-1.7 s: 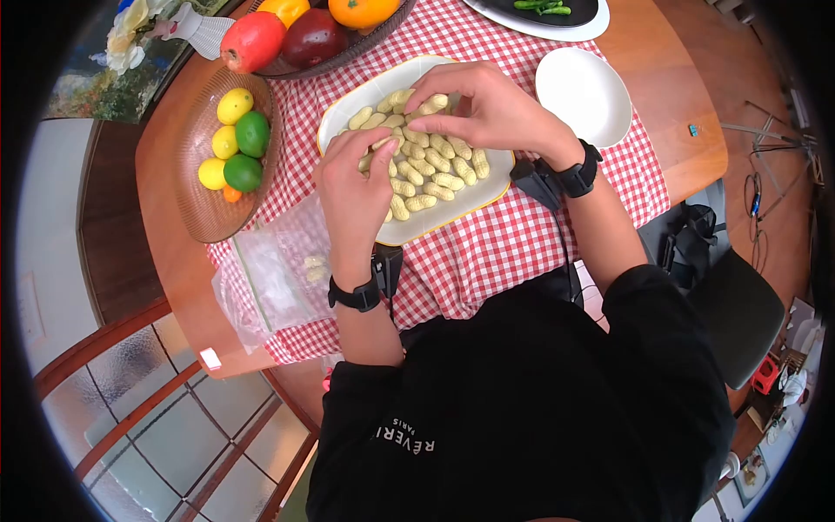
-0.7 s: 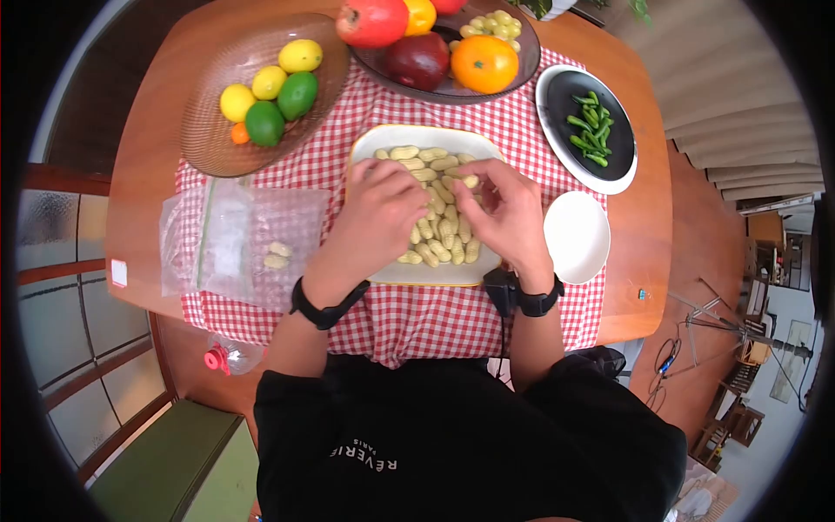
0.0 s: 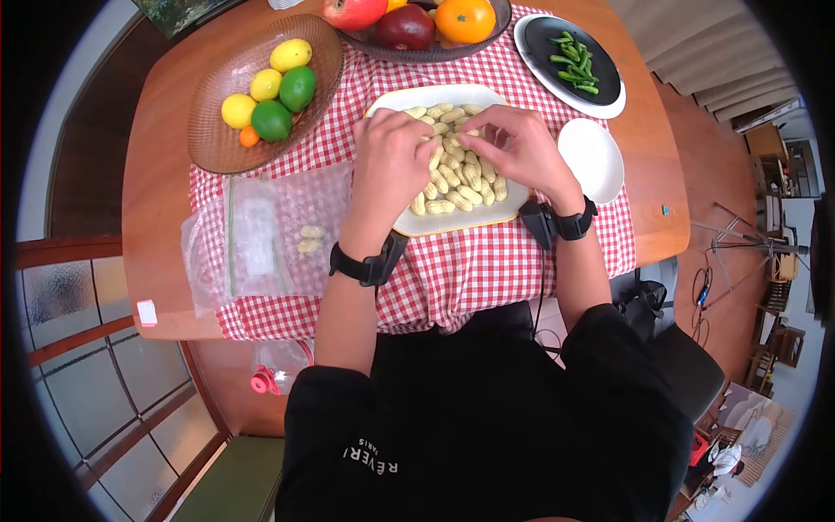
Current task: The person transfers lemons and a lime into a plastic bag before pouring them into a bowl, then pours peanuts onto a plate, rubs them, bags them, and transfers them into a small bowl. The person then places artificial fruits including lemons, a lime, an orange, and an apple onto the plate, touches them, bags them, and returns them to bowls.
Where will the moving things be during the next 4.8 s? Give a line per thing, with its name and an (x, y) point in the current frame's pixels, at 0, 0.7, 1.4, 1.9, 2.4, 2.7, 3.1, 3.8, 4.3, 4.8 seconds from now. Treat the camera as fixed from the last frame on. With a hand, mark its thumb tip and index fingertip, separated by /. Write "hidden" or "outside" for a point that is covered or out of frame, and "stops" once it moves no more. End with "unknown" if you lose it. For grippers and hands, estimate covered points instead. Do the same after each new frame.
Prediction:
left hand: (434, 144)/(430, 137) (444, 152)/(441, 139) (446, 149)/(441, 140) (442, 143)/(435, 136) (441, 142)/(434, 136) (438, 140)/(433, 134) (435, 150)/(430, 124) (439, 161)/(443, 135) (436, 150)/(445, 128) (439, 152)/(443, 133)
right hand: (464, 140)/(468, 132) (465, 148)/(470, 141) (466, 145)/(466, 135) (469, 140)/(468, 128) (464, 146)/(466, 136) (466, 143)/(465, 133) (474, 143)/(474, 133) (476, 159)/(461, 131) (478, 149)/(471, 133) (473, 149)/(467, 132)

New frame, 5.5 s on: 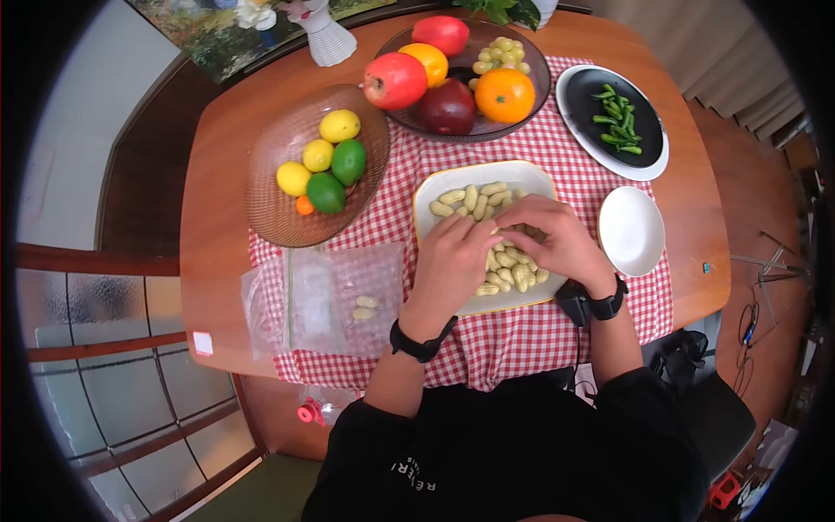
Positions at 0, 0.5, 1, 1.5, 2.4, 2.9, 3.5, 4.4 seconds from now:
left hand: (491, 242)/(492, 224) (491, 238)/(494, 222) (501, 239)/(501, 219) (479, 238)/(485, 214) (490, 249)/(486, 215) (486, 262)/(498, 225) (487, 246)/(495, 224) (496, 240)/(489, 220)
right hand: (508, 237)/(502, 223) (508, 233)/(507, 215) (515, 226)/(518, 217) (512, 230)/(510, 217) (530, 228)/(531, 207) (522, 257)/(509, 217) (515, 239)/(509, 225) (512, 243)/(505, 223)

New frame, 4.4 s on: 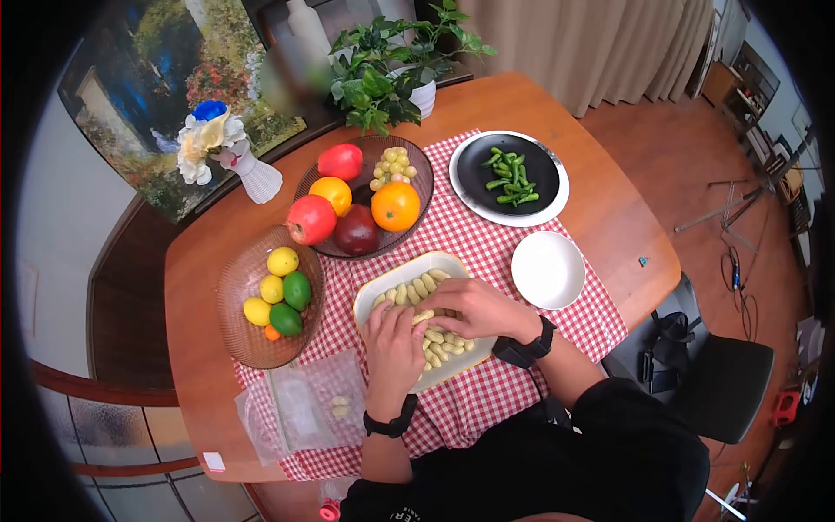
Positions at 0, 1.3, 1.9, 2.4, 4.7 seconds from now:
left hand: (422, 325)/(412, 311) (384, 319)/(377, 305) (287, 495)/(245, 427) (227, 497)/(186, 424) unknown
right hand: (434, 324)/(424, 310) (441, 310)/(427, 297) stops

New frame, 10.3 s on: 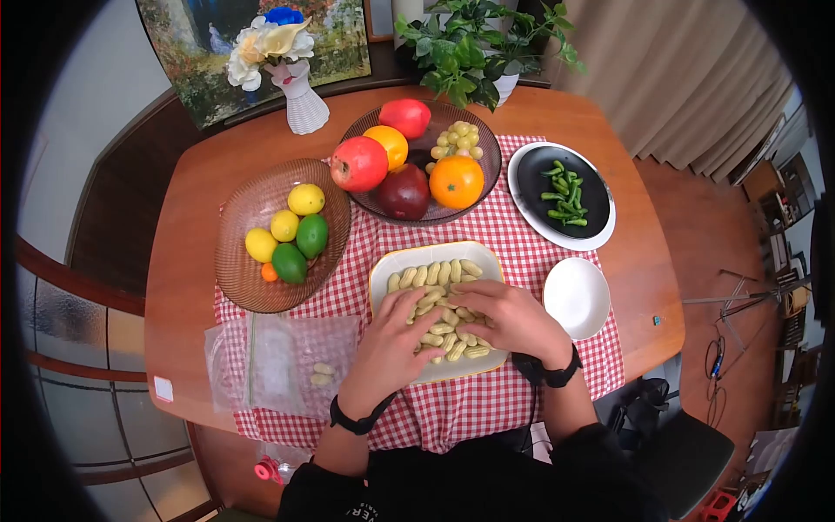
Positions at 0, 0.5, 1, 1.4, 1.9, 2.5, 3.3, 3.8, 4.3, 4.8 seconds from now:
left hand: (437, 345)/(441, 313) (430, 341)/(440, 316) (436, 351)/(438, 309) (427, 346)/(439, 323) (415, 341)/(431, 322) (433, 360)/(439, 321) (420, 354)/(427, 319) (419, 343)/(429, 313) (426, 345)/(429, 309) (421, 333)/(428, 311)
right hand: (466, 328)/(455, 303) (461, 336)/(441, 306) (464, 321)/(454, 296) (463, 347)/(444, 316) (470, 317)/(457, 302) (470, 355)/(450, 314) (466, 349)/(452, 317) (458, 326)/(447, 314) (458, 330)/(444, 295) (457, 318)/(450, 295)

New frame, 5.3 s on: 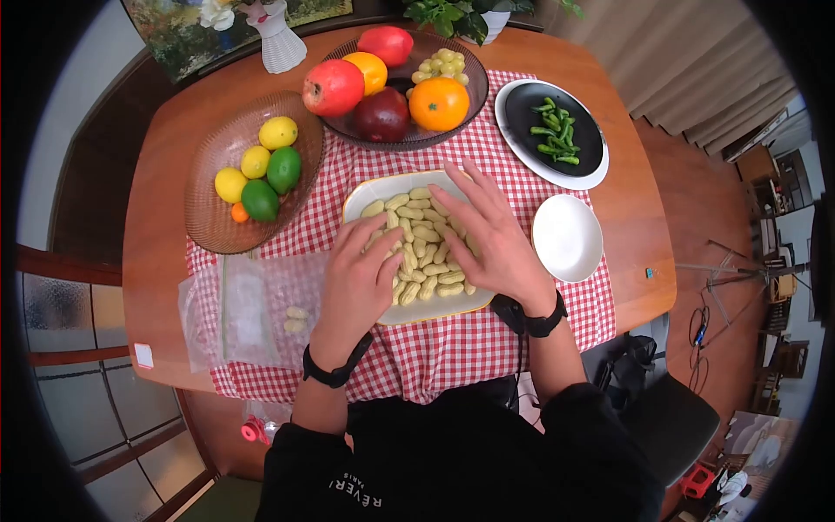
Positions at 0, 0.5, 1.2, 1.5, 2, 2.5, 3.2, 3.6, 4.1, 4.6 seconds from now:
left hand: (396, 257)/(398, 232) (394, 256)/(396, 230) (394, 250)/(398, 226) (428, 264)/(436, 242) (408, 262)/(413, 234) (403, 281)/(407, 256) (408, 290)/(416, 260) (399, 274)/(410, 254) (404, 274)/(414, 256) (424, 267)/(437, 241)
right hand: (455, 230)/(435, 191) (454, 236)/(436, 189) (446, 235)/(436, 209) (449, 238)/(431, 214) (452, 231)/(442, 207) (442, 293)/(417, 251) (452, 273)/(443, 255) (450, 254)/(441, 236) (439, 259)/(430, 236) (427, 259)/(403, 235)

